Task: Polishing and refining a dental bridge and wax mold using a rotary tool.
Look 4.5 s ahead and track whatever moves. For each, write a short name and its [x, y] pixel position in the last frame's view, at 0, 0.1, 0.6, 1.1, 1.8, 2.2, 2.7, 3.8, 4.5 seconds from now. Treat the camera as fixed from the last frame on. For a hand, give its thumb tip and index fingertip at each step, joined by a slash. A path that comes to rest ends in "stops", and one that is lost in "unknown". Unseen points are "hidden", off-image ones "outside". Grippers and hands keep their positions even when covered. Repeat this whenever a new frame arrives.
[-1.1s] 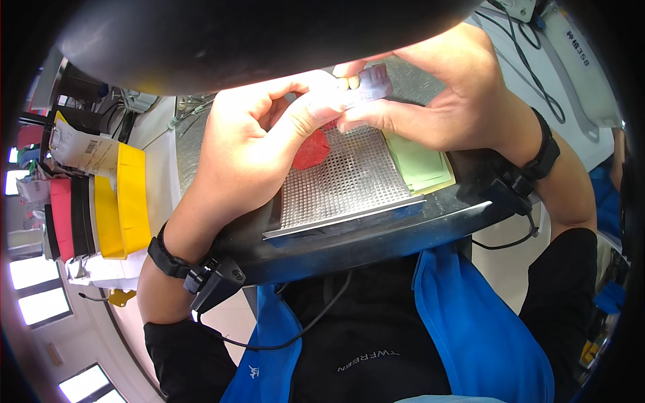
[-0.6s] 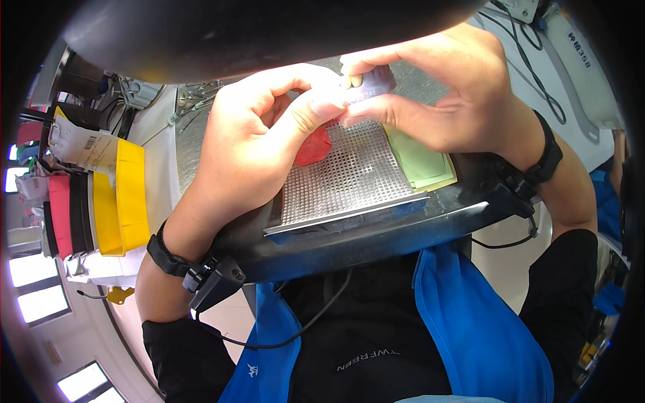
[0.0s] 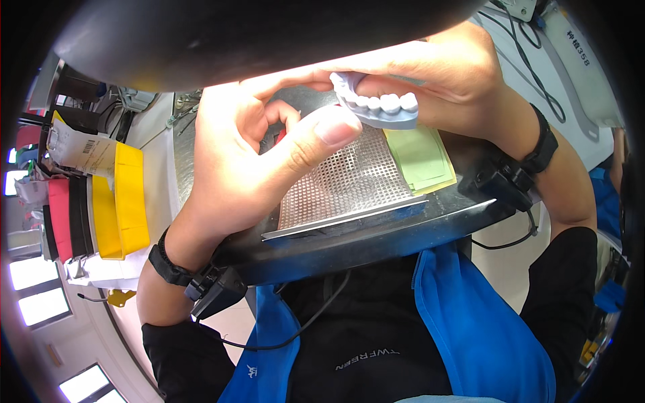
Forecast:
gray dental arch model with yellow bridge: [369, 107] [347, 109] [347, 106] [348, 113] [349, 112] [359, 113] [324, 113] [332, 151] [354, 145]
left hand: [346, 130]/[320, 64] [350, 144]/[305, 45] [337, 139]/[341, 101] [339, 146]/[342, 107] [358, 154]/[337, 82] [349, 140]/[327, 55] [372, 205]/[306, 47] [286, 270]/[352, 72] [385, 238]/[335, 66]
right hand: [373, 106]/[343, 73] [361, 94]/[333, 65] [360, 97]/[347, 72] [358, 119]/[393, 96] [361, 106]/[377, 85] [349, 102]/[340, 76] [383, 100]/[372, 70] [407, 131]/[389, 87] [392, 101]/[367, 76]

